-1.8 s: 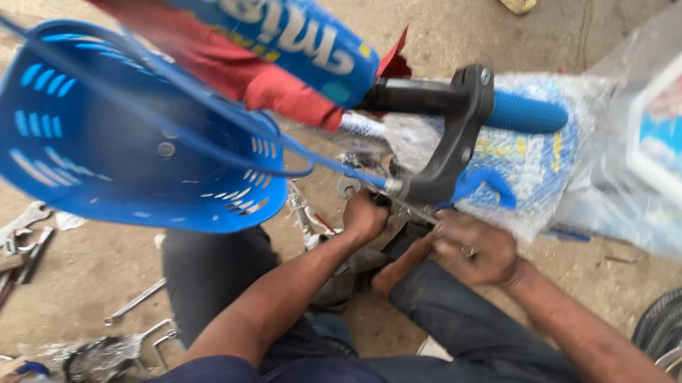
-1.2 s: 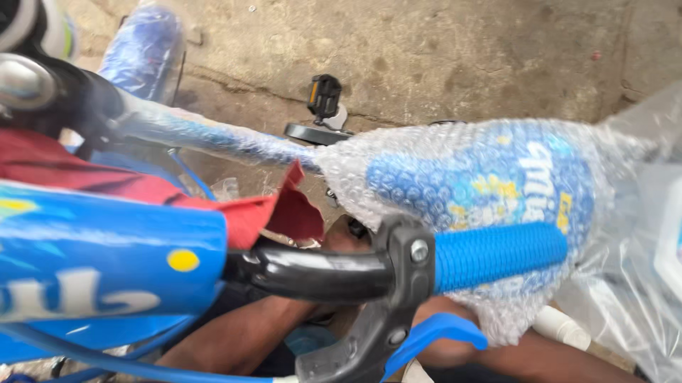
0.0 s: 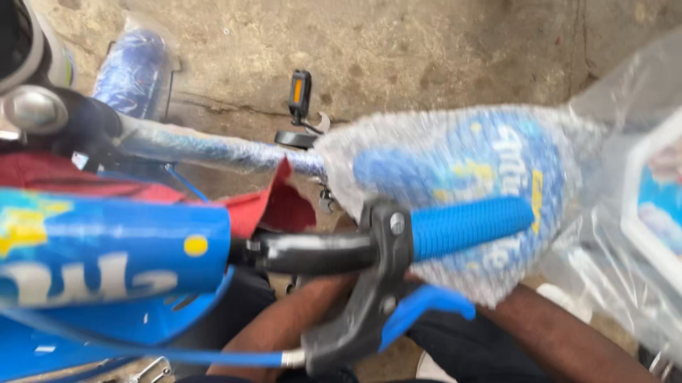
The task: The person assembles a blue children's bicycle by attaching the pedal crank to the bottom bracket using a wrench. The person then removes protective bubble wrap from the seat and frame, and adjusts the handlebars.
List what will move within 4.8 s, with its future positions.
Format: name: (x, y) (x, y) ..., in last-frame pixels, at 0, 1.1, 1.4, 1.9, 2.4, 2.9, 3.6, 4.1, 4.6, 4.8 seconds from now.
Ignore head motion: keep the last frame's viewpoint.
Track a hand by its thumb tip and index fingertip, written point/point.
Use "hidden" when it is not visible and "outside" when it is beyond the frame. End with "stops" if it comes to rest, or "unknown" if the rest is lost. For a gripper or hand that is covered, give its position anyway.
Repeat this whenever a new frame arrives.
blue children's bicycle: (336, 168) (356, 149) (349, 140) (360, 157) (348, 127) (368, 156) (399, 119) (509, 130) (564, 175) (573, 201)
dark flat pedal spanner: hidden (407, 237) (389, 239) (365, 242) (344, 244) (364, 268) stops
left hand: (380, 236)/(371, 230) (353, 207)/(342, 202) (330, 204)/(317, 204) (319, 207)/(305, 200) (339, 209)/(320, 204) (292, 118)/(280, 127) (337, 49)/(313, 48) (549, 185)/(548, 102) (563, 152)/(588, 93) (551, 157)/(565, 101)
right hand: (399, 245)/(395, 230) (418, 245)/(412, 228) (357, 215)/(359, 198) (370, 222)/(372, 204) (356, 242)/(357, 227) outside (618, 156)/(645, 128) (589, 257)/(594, 240) (567, 289)/(557, 265) (556, 289)/(546, 274)

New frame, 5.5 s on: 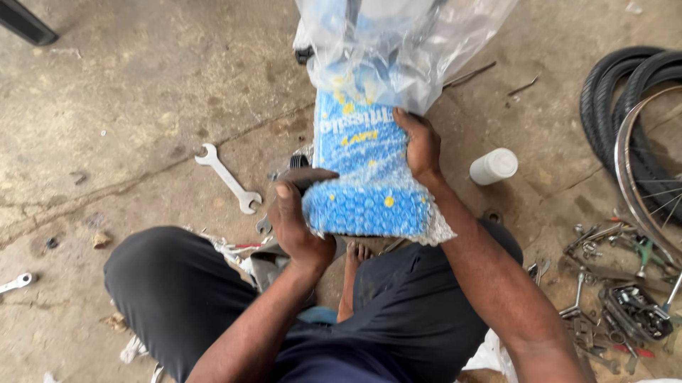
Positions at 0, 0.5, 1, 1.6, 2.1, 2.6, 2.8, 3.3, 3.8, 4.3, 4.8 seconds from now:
blue children's bicycle: (368, 69) (268, 69) (250, 86) (250, 93) (201, 91) (240, 37) (242, 46) (291, 91) (329, 122) (332, 133) (311, 125)
left hand: (277, 185)/(329, 177) (34, 100)/(142, 112) (41, 123)/(41, 121) (262, 133)/(248, 104) (255, 128)/(238, 106) (250, 159)/(241, 152) (252, 171)/(244, 154) (132, 168)/(126, 160) (148, 140)/(156, 125) (244, 121)/(204, 89) (231, 92)/(200, 58)
right hand: (400, 111)/(388, 114) (280, 94)/(293, 87) (275, 102)/(289, 90) (286, 148)/(270, 115) (311, 125)/(298, 102) (324, 91)/(332, 51) (311, 81)/(319, 49) (355, 147)/(358, 133) (356, 199)/(377, 190) (355, 202)/(376, 194) (387, 160)/(385, 137)

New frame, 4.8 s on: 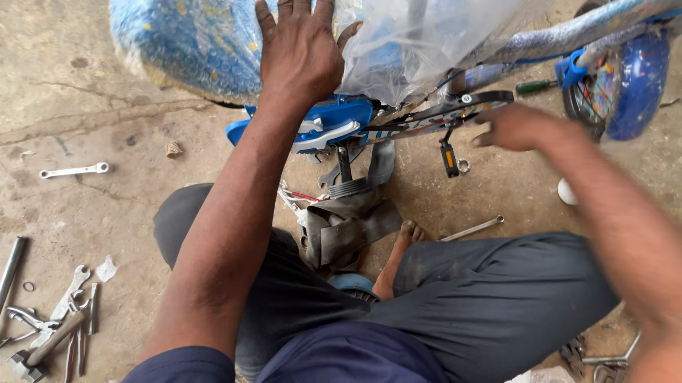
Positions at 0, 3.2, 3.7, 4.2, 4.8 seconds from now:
blue children's bicycle: (426, 85) (459, 39) outside outside outside
left hand: (354, 26)/outside outside outside outside (315, 133)/(310, 124)
right hand: (475, 144)/(478, 118) outside outside outside (323, 197)/(321, 193)

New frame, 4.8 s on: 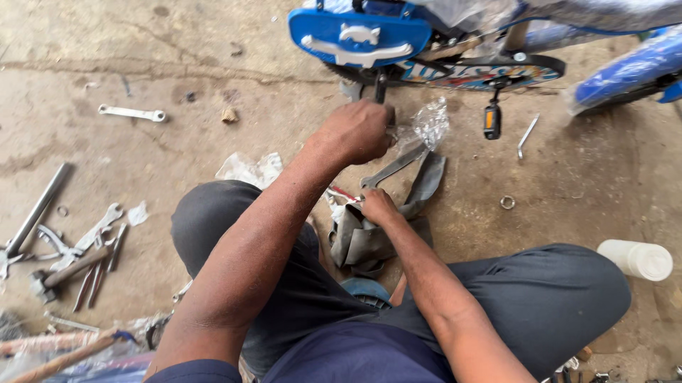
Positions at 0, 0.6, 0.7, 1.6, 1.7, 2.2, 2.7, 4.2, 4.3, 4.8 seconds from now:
large silver open-ended wrench: (353, 94) (353, 94) (353, 94) (353, 94) (353, 94) (353, 94) (353, 94) (353, 94) (353, 94) (356, 123)
red-handled screwdriver: (343, 195) (339, 191) (338, 190) (335, 190) (334, 190) (332, 190) (375, 156) (338, 223) stops
white scrap with string: (335, 206) (331, 190) (325, 181) (322, 183) (322, 183) (320, 185) (369, 131) (344, 210) stops
left hand: (384, 137)/(380, 126) (346, 127)/(331, 99) (311, 141)/(294, 130) (263, 122)/(266, 113) (265, 123)/(265, 114) (324, 97)/(310, 69) (363, 187)/(350, 157) (339, 181)/(330, 160) (340, 183)/(330, 161) (341, 189)/(334, 162)
right hand: (361, 199)/(359, 193) (335, 188)/(338, 183) (341, 188)/(343, 182) (254, 236)/(258, 221) (229, 246)/(230, 232) (296, 167)/(294, 159) (410, 112)/(401, 113) (363, 168)/(370, 154) (360, 159)/(370, 135) (351, 163)/(366, 143)

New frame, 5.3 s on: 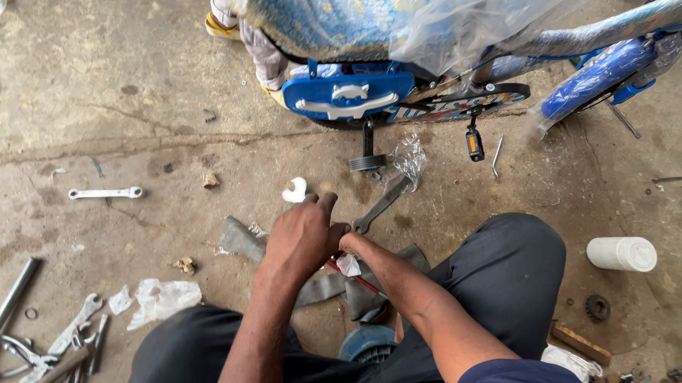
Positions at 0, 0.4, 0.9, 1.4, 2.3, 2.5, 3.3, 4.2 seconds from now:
large silver open-ended wrench: (302, 198) (242, 268) (150, 376) stops
left hand: (346, 231)/(330, 205) (341, 229)/(325, 207) (326, 226)/(310, 208) (374, 209)/(367, 180) (210, 210)/(180, 196) (247, 167)/(220, 149) (230, 216)/(233, 214) (187, 245)/(187, 240)
right hand: (312, 249)/(313, 245) (236, 336)/(229, 317) (331, 220)/(336, 215) (355, 179)/(360, 163) (343, 207)/(339, 192) (295, 208)/(290, 192) (261, 221)/(258, 211) (354, 213)/(353, 193)

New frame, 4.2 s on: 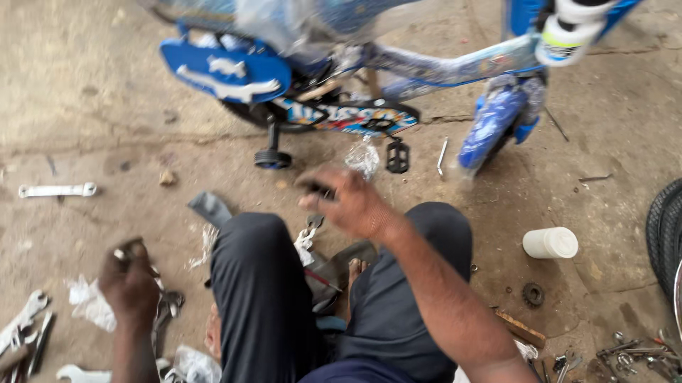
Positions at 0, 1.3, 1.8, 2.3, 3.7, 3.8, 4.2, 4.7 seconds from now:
blue children's bicycle: (368, 66) (378, 59) (451, 101) (479, 129) (506, 125) (506, 124) (490, 128) (402, 104)
slim silver ring wrench: (152, 271) hidden hidden hidden (552, 191) (548, 191) (557, 182) (428, 223)
left hand: (138, 243)/(139, 238) outside outside outside outside outside outside (432, 10)/(434, 1)
right hand: (300, 202)/(300, 184) outside outside (562, 321)/(574, 309) (549, 198)/(536, 184) (547, 199)/(532, 185) (556, 184)/(540, 175) (430, 228)/(415, 224)

